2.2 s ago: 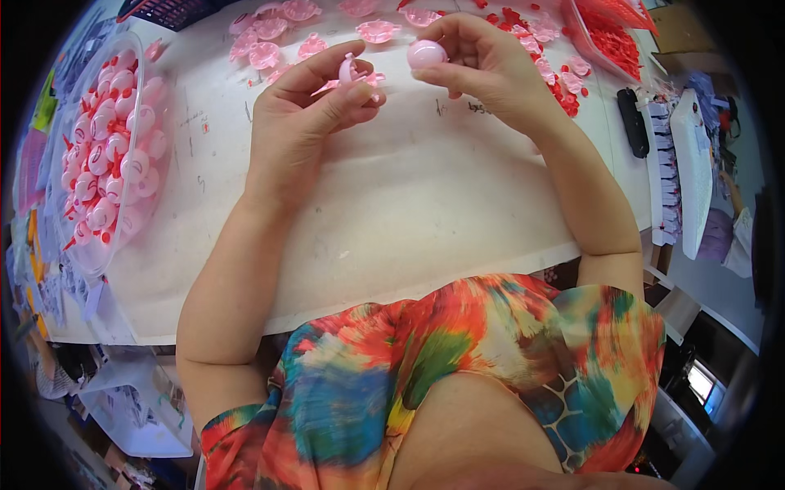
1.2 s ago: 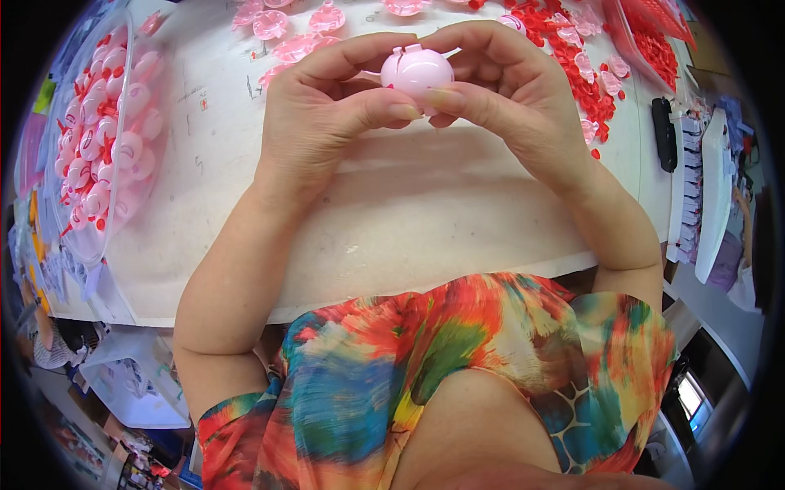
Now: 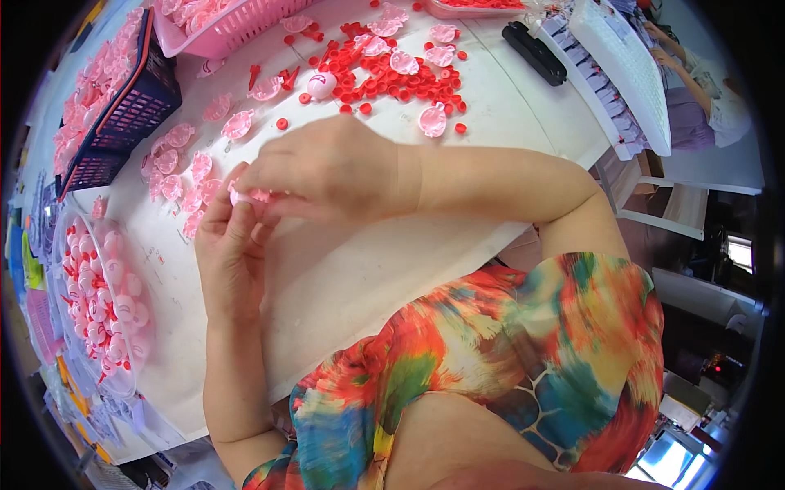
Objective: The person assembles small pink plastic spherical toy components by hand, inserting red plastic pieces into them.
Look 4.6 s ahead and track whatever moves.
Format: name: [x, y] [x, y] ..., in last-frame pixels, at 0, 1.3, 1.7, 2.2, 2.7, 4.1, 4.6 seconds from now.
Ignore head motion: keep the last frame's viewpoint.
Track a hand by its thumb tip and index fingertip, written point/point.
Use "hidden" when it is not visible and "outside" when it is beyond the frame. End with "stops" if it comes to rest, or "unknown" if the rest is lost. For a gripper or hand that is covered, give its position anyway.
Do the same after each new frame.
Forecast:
pink plastic shell segment: [243, 196] [248, 189] [252, 187] [254, 187] [240, 172] [256, 190] [266, 193]
pink plastic shell segment: [255, 196] [254, 187] [257, 186] [259, 185] [244, 170] [261, 191] [272, 195]
pink shell segment with printed mark: hidden hidden [386, 22] [372, 24] [304, 170] [275, 174] [281, 180]
left hand: [244, 200]/[243, 167] [261, 195]/[251, 163] [266, 197]/[255, 162] [266, 196]/[258, 162] [240, 175]/[238, 147] [277, 209]/[256, 159] [285, 214]/[262, 161]
right hand: [270, 204]/[256, 185] [339, 92]/[325, 65] [389, 24]/[386, 14] [387, 10]/[369, 10] [302, 163]/[297, 158] [292, 191]/[274, 157] [295, 194]/[274, 167]

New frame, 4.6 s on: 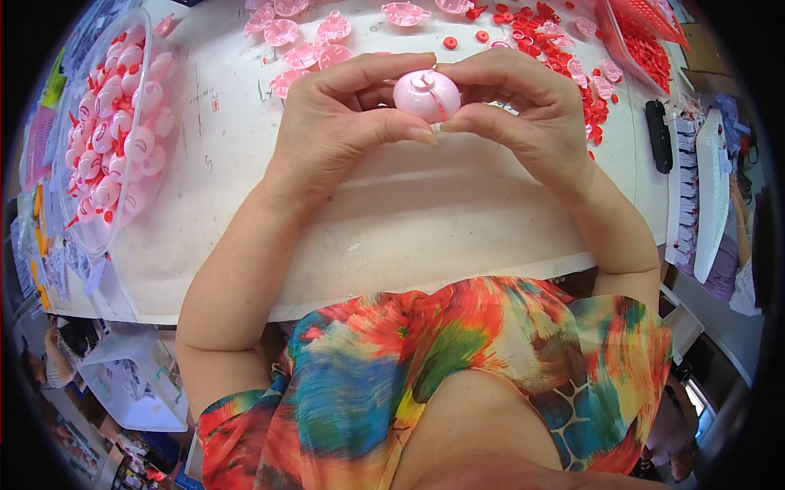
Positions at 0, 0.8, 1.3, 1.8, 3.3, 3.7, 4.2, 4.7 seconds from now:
pink plastic shell segment: [416, 96] [421, 87] [421, 82] [427, 105] [439, 138] [441, 144] [440, 138] [413, 102]
pink plastic shell segment: [422, 102] [426, 93] [426, 88] [430, 109] [442, 142] [443, 147] [442, 142] [416, 105]
pink shell segment with printed mark: [445, 94] [441, 86] [439, 84] [438, 103] [450, 138] [450, 142] [449, 139] [420, 101]
left hand: [427, 131]/[427, 61] [431, 119]/[429, 50] [419, 106]/[420, 53] [424, 106]/[434, 73] [446, 140]/[461, 111] [445, 156]/[457, 119] [446, 152]/[457, 110] [417, 103]/[429, 69]
right hand: [452, 118]/[445, 76] [453, 93]/[444, 75] [454, 104]/[441, 68] [452, 130]/[450, 66] [466, 154]/[438, 114] [475, 150]/[449, 108] [477, 112]/[453, 69] [558, 47]/[554, 33]

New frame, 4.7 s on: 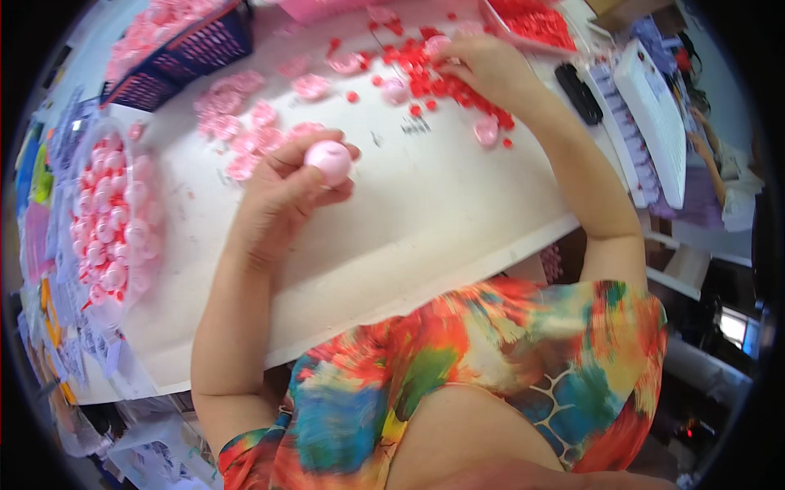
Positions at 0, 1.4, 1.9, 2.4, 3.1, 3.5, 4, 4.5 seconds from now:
pink plastic shell segment: [326, 163] [321, 153] [336, 166] [338, 170] [347, 182] stops
pink plastic shell segment: [329, 164] [323, 154] [338, 166] [338, 170] [348, 182] stops
pink shell segment with printed mark: [331, 160] [324, 150] [339, 163] [339, 168] [347, 181] stops
small red plastic cap: hidden [385, 153] [382, 140] [354, 152] [363, 171] [367, 158] [365, 164] [364, 164]
left hand: [322, 164]/[337, 132] [312, 154]/[329, 127] [333, 168]/[349, 137] [337, 176]/[352, 143] [347, 186]/[357, 159] [343, 178]/[360, 151] [346, 183]/[357, 161] [353, 186]/[362, 159]
right hand: [449, 66]/[442, 55] [406, 137]/[404, 123] [393, 142]/[394, 130] [370, 155]/[355, 142] [379, 177]/[357, 161] [376, 163]/[363, 145] [374, 173]/[362, 151] [377, 170]/[358, 152]

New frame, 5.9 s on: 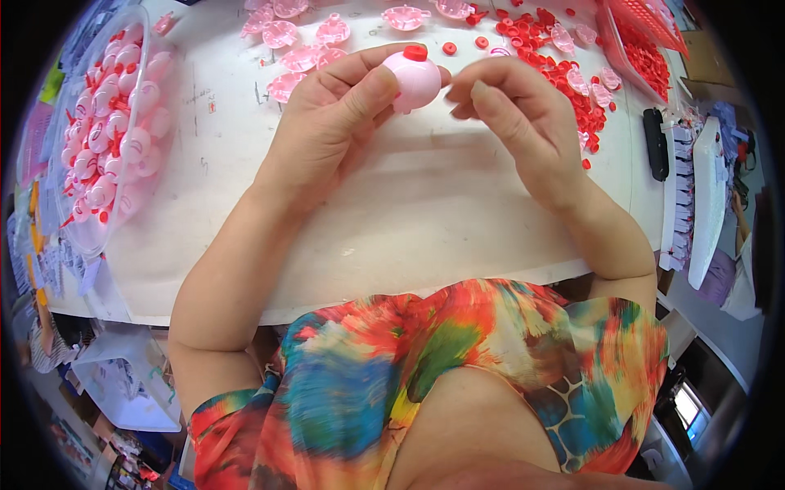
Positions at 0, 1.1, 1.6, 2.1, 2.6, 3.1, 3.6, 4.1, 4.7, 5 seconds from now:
pink plastic shell segment: [411, 81] [428, 104] [435, 90] [420, 84] [425, 101] [425, 98] [427, 100] [428, 98] [433, 107] [431, 108]
pink plastic shell segment: [413, 81] [429, 106] [437, 92] [422, 86] [427, 103] [427, 100] [429, 103] [430, 100] [434, 108] [432, 109]
pink shell segment with printed mark: [413, 78] [430, 103] [435, 89] [420, 83] [424, 98] [424, 96] [426, 98] [428, 96] [433, 104] [431, 104]
small red plastic cap: [416, 53] [422, 76] [406, 77] hidden hidden hidden hidden hidden [402, 106] [400, 105]
red plastic stem: hidden outside [499, 11] [509, 31] [477, 92] [478, 90] [472, 97] [479, 96] [475, 106] [472, 110]
left hand: [391, 62]/[416, 52] [430, 97]/[430, 70] [422, 84]/[435, 56] [403, 70]/[426, 49] [410, 85]/[427, 64] [408, 82]/[425, 65] [413, 83]/[431, 70] [419, 82]/[431, 70] [437, 109]/[441, 78] [436, 112]/[438, 77]
right hand: [473, 98]/[452, 75] [484, 86]/[479, 46] outside [524, 35]/[494, 22] [469, 106]/[459, 84] [502, 85]/[488, 69] [502, 100]/[493, 79] [496, 102]/[482, 75] [485, 105]/[479, 117] [485, 102]/[484, 132]

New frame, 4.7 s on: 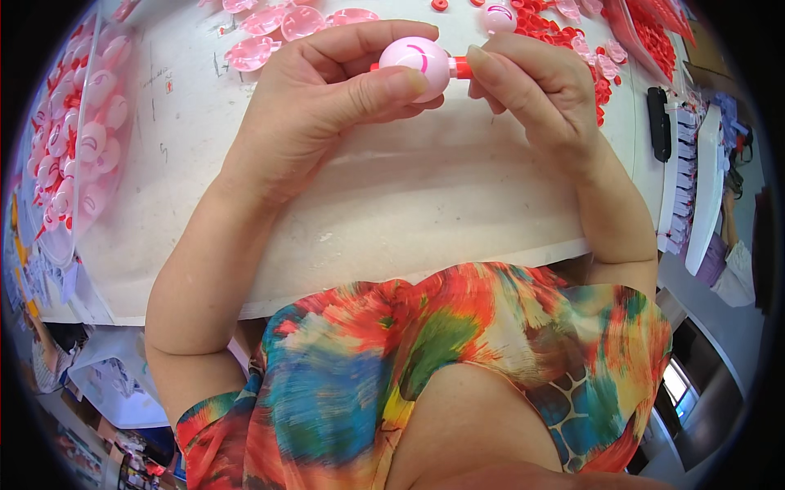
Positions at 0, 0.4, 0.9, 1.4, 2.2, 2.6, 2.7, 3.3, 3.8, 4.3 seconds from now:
pink plastic shell segment: [413, 69] [410, 69] [416, 80] [337, 8] hidden hidden hidden hidden hidden hidden
pink plastic shell segment: [415, 70] [411, 70] [417, 81] [337, 8] hidden hidden hidden hidden hidden hidden
pink shell segment with printed mark: [413, 65] [410, 65] [416, 76] [336, 6] hidden hidden hidden hidden hidden hidden
small red plastic cap: [374, 69] [372, 67] [378, 79] [297, 26] hidden hidden hidden hidden hidden hidden
red plastic stem: [466, 67] [462, 70] [457, 85] outside hidden hidden hidden hidden hidden hidden
pink shell segment with printed arc: hidden hidden hidden hidden outside outside outside outside [439, 45] [442, 37]
left hand: [417, 69]/[423, 36] [416, 73]/[420, 34] [422, 97]/[424, 50] [351, 29]/outside unknown
right hand: [479, 67]/[471, 81] [479, 62]/[476, 100] [462, 83]/[455, 101] [461, 37]/[449, 61] [410, 101]/[412, 92] [406, 101]/[409, 93] [404, 101]/[407, 93] [405, 101]/[408, 91] [423, 60]/[405, 51] [430, 60]/[441, 49]

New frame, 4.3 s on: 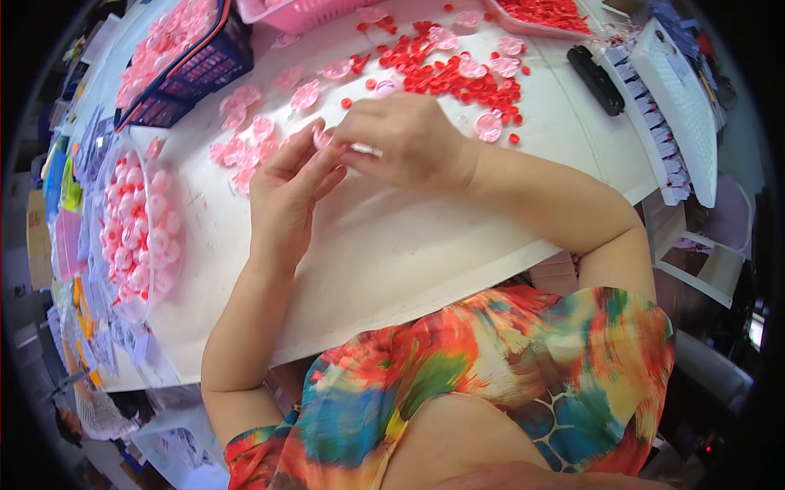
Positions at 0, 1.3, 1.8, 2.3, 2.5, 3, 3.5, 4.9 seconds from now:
pink shell segment with printed arc: [325, 140] [295, 132] [285, 130] [292, 128] [293, 134] [281, 122] [303, 143] [348, 154]
pink shell segment with printed mark: hidden [310, 72] [361, 141] [361, 141] [361, 141] [362, 161] [377, 178] [362, 148]
pink plastic shell segment: hidden hidden hidden outside outside [345, 17] [375, 114] [375, 114]
left hand: [325, 149]/[318, 124] [312, 134]/[315, 106] [300, 135]/[298, 108] [313, 135]/[307, 104] [314, 140]/[309, 109] [298, 120]/[296, 95] [303, 123]/[297, 96] [361, 175]/[352, 129]
right hand: [347, 150]/[349, 139] [345, 56]/[339, 57] outside outside outside [375, 173]/[356, 157] [405, 168]/[376, 140] [374, 153]/[371, 141]

